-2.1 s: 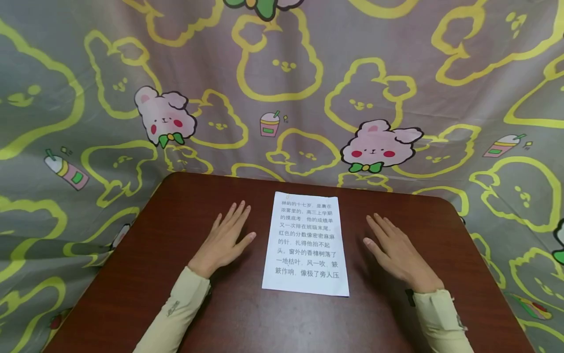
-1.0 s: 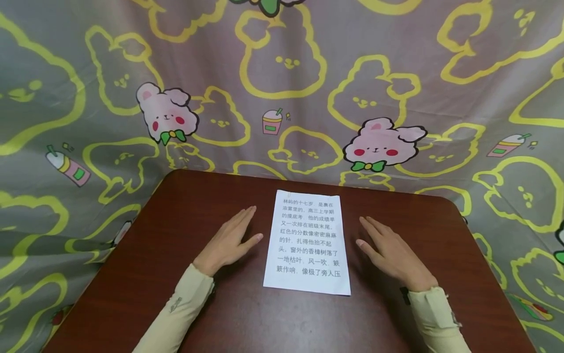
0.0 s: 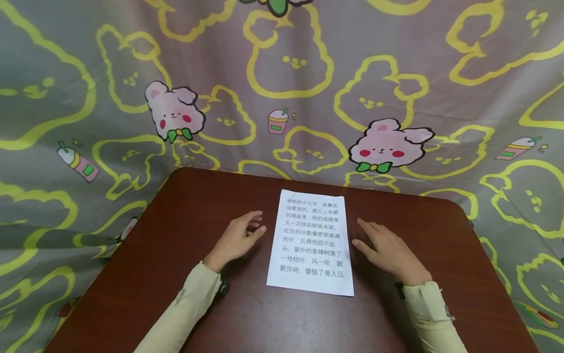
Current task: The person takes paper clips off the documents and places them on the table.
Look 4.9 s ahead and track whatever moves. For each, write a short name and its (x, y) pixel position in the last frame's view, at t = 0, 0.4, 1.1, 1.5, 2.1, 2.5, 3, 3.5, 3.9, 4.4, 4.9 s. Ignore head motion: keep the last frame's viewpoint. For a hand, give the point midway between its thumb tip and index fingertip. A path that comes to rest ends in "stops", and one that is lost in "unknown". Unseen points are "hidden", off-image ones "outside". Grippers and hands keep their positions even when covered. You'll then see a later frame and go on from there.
white printed documents: (311, 240) (311, 240) (311, 240) (311, 240) (309, 241) (308, 241) (310, 238) (312, 235) (312, 233) (313, 231) (315, 227)
left hand: (263, 221) (264, 222) (271, 229) (273, 231) (277, 235) (277, 236) (276, 234) (274, 229) (275, 229) (277, 221) (276, 217)
right hand: (357, 233) (355, 233) (350, 232) (348, 231) (344, 233) (342, 234) (345, 232) (349, 228) (349, 226) (353, 224) (355, 222)

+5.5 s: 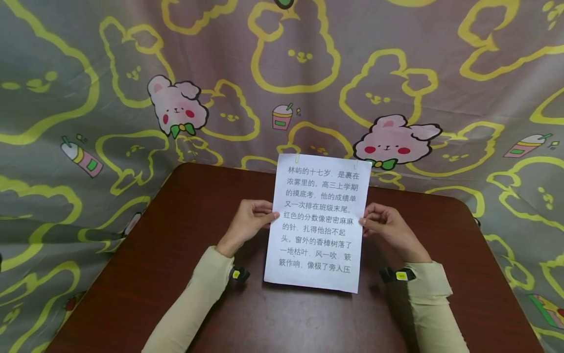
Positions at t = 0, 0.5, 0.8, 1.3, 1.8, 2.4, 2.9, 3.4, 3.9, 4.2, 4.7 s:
white printed documents: (318, 222) (318, 223) (319, 224) (319, 225) (320, 227) (321, 232) stops
silver-white paper clip: (356, 164) (356, 164) (356, 164) (356, 164) (356, 164) (356, 164) (371, 174) (372, 175) (374, 174) (376, 173) (384, 172)
right hand: (360, 222) (359, 219) (362, 214) (365, 204) (367, 191) (367, 180) (364, 180) (365, 180) (367, 181) (369, 180) (378, 178)

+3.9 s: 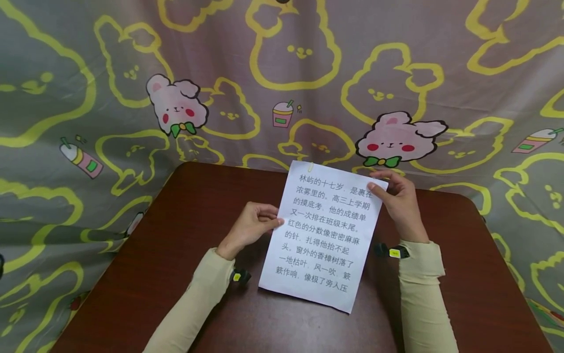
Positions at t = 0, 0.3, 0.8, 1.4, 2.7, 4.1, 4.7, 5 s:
white printed documents: (323, 234) (323, 234) (321, 236) (318, 230) (314, 222) stops
silver-white paper clip: (372, 181) (375, 180) (384, 179) (394, 181) (382, 202) (371, 227) stops
left hand: (284, 219) (283, 219) (283, 219) (280, 217) (273, 211) stops
right hand: (369, 180) (372, 180) (381, 177) (393, 177) (384, 198) (373, 228) (374, 227) (374, 220)

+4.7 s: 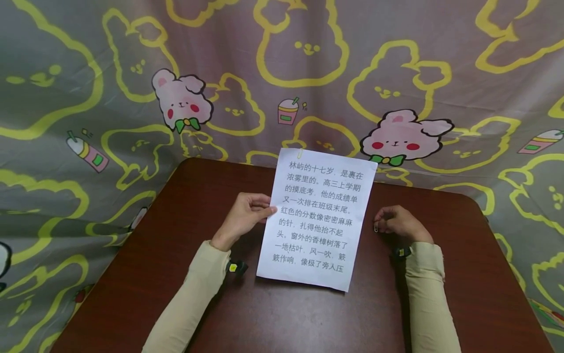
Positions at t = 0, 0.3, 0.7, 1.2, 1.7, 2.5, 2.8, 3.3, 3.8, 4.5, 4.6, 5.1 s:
yellow paper clip: (300, 154) (300, 154) (300, 154) (300, 154) (300, 154) (300, 154) (300, 154) (300, 154) (300, 154) (306, 162) stops
right hand: (377, 225) (378, 219) (378, 209) (381, 193) (383, 176) (371, 157) (363, 151) (341, 149) (317, 152) (309, 159) stops

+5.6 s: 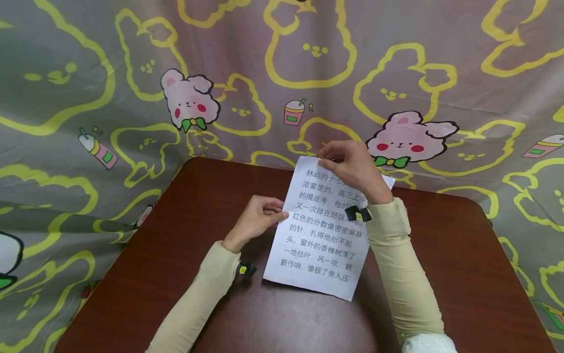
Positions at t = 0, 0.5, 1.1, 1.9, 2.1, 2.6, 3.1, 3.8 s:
white printed documents: (328, 227) (326, 226) (319, 218) (311, 206) stops
yellow paper clip: (320, 160) (326, 155) (345, 151) (369, 167) (372, 175) (375, 192) (373, 198) (370, 208)
left hand: (288, 212) (287, 212) (281, 206) (271, 199) stops
right hand: (319, 159) (326, 153) (345, 149) (369, 164) (373, 173) (376, 190) (373, 197) (371, 208)

